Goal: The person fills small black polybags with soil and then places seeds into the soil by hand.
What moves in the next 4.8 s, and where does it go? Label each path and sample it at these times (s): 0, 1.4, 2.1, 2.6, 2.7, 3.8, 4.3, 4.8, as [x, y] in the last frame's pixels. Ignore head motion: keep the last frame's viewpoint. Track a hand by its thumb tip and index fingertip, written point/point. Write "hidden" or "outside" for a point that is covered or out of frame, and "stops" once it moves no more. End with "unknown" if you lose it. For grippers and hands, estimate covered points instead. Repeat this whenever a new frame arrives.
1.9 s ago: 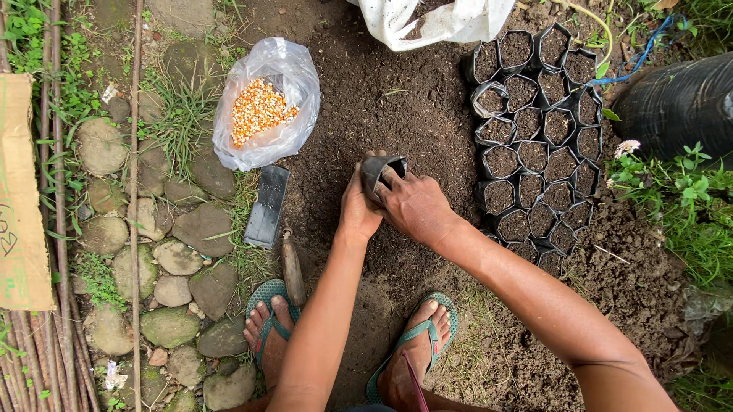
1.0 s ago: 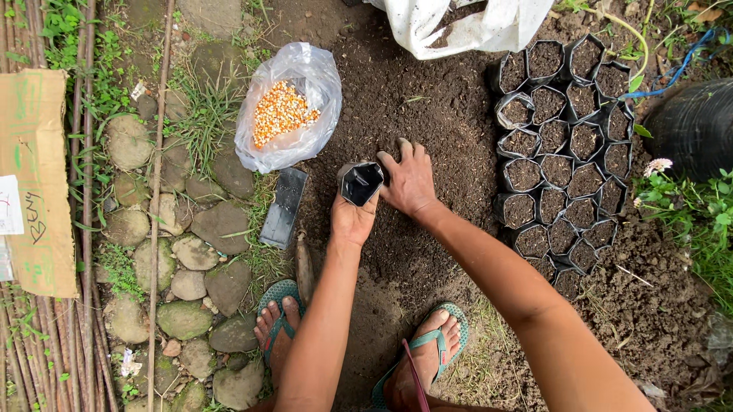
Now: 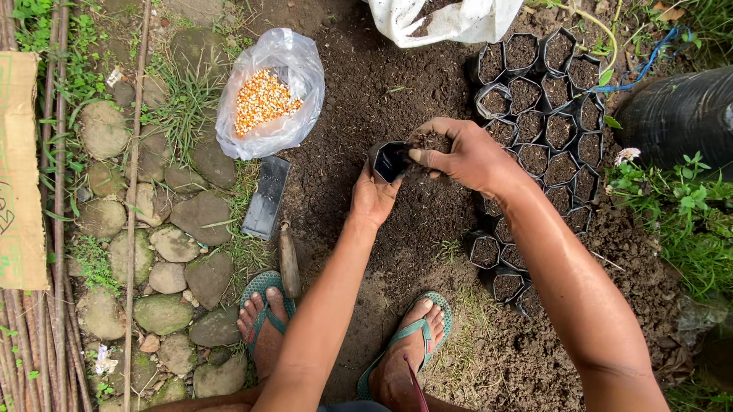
small black polybag: [392, 161] [390, 165] [390, 162] [370, 155] [367, 154] [399, 164] [397, 165] [393, 167]
left hand: [370, 157]/[378, 153] [368, 152]/[387, 153] [366, 143]/[388, 147] [346, 148]/[371, 145] [347, 149]/[370, 145] [378, 150]/[394, 151] [371, 150]/[393, 151] [370, 148]/[392, 146]
right hand: [419, 158]/[416, 142] [408, 149]/[405, 140] [399, 144]/[396, 139] [417, 209]/[423, 191] [416, 210]/[418, 195] [405, 161]/[414, 156] [405, 155]/[404, 154] [426, 123]/[428, 114]

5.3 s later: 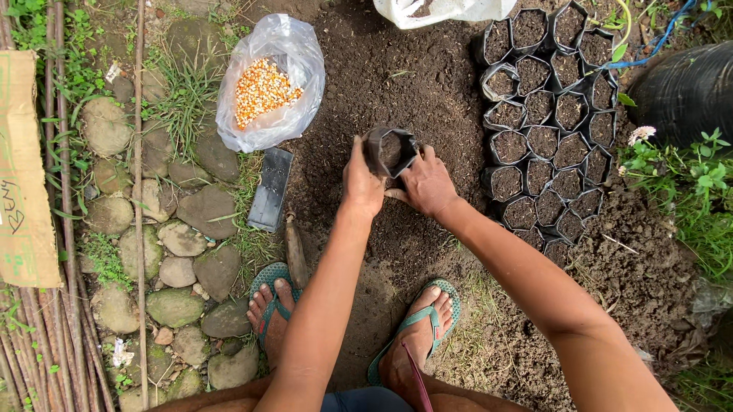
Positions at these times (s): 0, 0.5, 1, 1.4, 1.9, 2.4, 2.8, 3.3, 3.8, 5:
small black polybag: [389, 152] [383, 157] [407, 159] [409, 160] [410, 164] [408, 163] [405, 162] [404, 160] [352, 150] [402, 157]
left hand: [355, 141]/[379, 138] [355, 145]/[374, 143] [383, 145]/[402, 144] [385, 143]/[404, 147] [387, 146]/[404, 147] [383, 141]/[399, 144] [381, 140]/[399, 143] [377, 141]/[403, 144] [328, 137]/[352, 133] [377, 140]/[396, 138]
right hand: [394, 192]/[398, 167] [421, 184]/[416, 175] [431, 159]/[426, 145] [427, 151]/[425, 138] [423, 153]/[423, 147] [419, 154]/[421, 153] [420, 156]/[420, 154] [416, 188]/[404, 176] [395, 220]/[405, 175] [443, 152]/[435, 140]

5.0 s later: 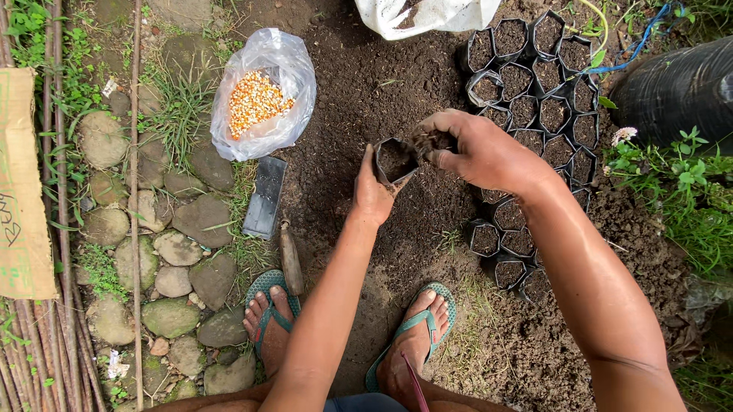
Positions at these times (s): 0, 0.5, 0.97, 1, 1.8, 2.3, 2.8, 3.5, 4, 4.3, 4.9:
small black polybag: [395, 161] [401, 162] [403, 163] [403, 163] [404, 164] [403, 163] [403, 165] [399, 162] [382, 153] [337, 144] [374, 160]
left hand: [369, 145]/[389, 143] [376, 144]/[394, 143] [380, 146]/[394, 142] [380, 146]/[394, 142] [380, 147]/[395, 143] [379, 147]/[394, 141] [380, 146]/[397, 138] [375, 145]/[403, 138] [353, 138]/[385, 133] [313, 139]/[342, 134] [342, 146]/[366, 141]
right hand: [432, 154]/[424, 143] [415, 154]/[414, 141] [420, 164]/[424, 151] [419, 163]/[423, 151] [425, 158]/[427, 152] [411, 156]/[410, 156] [409, 162]/[404, 164] [398, 204]/[400, 147] [404, 163]/[396, 126] [388, 214]/[392, 178] [420, 175]/[417, 168]

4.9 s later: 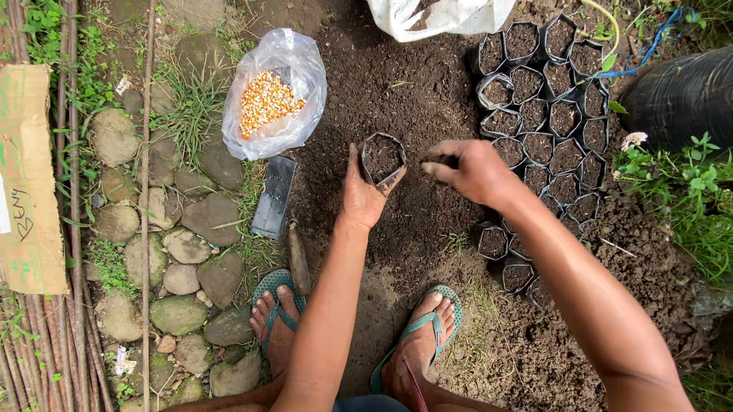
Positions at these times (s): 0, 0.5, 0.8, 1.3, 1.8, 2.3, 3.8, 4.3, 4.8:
small black polybag: [383, 160] [407, 167] [408, 168] [407, 168] [412, 166] [415, 162] [361, 156] [348, 160] [360, 161]
left hand: [351, 146]/[374, 141] [383, 148]/[399, 144] [381, 151]/[401, 145] [385, 147]/[407, 142] [388, 146]/[407, 140] [389, 150]/[414, 146] [335, 142]/[366, 133] [326, 147]/[349, 138] [341, 148]/[361, 139]
right hand: [430, 176]/[426, 169] [429, 157]/[425, 143] [434, 160]/[431, 150] [410, 167]/[412, 167] [442, 186]/[410, 175] [406, 209]/[403, 148] [420, 166]/[423, 152] [391, 190]/[389, 178] [394, 173]/[395, 166]

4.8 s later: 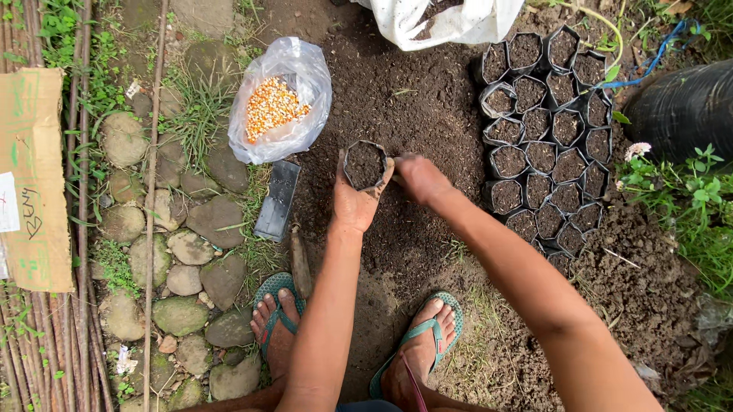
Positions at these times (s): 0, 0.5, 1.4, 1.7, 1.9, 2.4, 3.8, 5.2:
small black polybag: [364, 166] [401, 170] [400, 171] [402, 171] [402, 172] [394, 178] [385, 196] [399, 161]
left hand: [345, 153]/[365, 144] [377, 152]/[396, 147] [380, 155]/[395, 149] [380, 157]/[394, 149] [378, 157]/[393, 148] [371, 159]/[392, 154] [368, 178]/[382, 174] [375, 149]/[391, 143]
right hand: [397, 179]/[398, 172] [421, 164]/[417, 160] [400, 179]/[412, 176] [419, 178]/[403, 175] [425, 185]/[407, 187] [428, 153]/[441, 152] [299, 98]/[298, 92] [422, 150]/[411, 143]

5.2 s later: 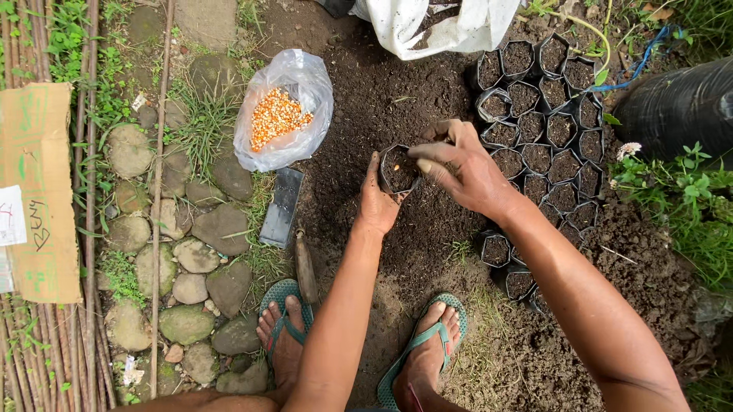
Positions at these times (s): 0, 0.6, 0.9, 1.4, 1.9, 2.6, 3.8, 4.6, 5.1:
small black polybag: [399, 169] [386, 187] [396, 185] [417, 181] [414, 181] [420, 182] [417, 181] [383, 177] [381, 176]
yellow corn seed: [396, 168] [384, 184] [394, 183] [415, 180] hidden hidden hidden hidden hidden
left hand: [375, 157]/[391, 151] [364, 171]/[385, 168] [374, 171]/[387, 166] [396, 167]/[410, 166] [396, 166]/[408, 164] [400, 164]/[414, 164] [399, 167]/[415, 166] [358, 162]/[381, 158] [357, 163]/[376, 158]
right hand: [420, 159]/[409, 152] [423, 208]/[423, 189] [444, 196]/[443, 186] [437, 182]/[435, 164] [432, 185]/[428, 173] [428, 181]/[439, 176] [424, 194]/[420, 191] [431, 183]/[447, 161] [418, 184]/[423, 176]

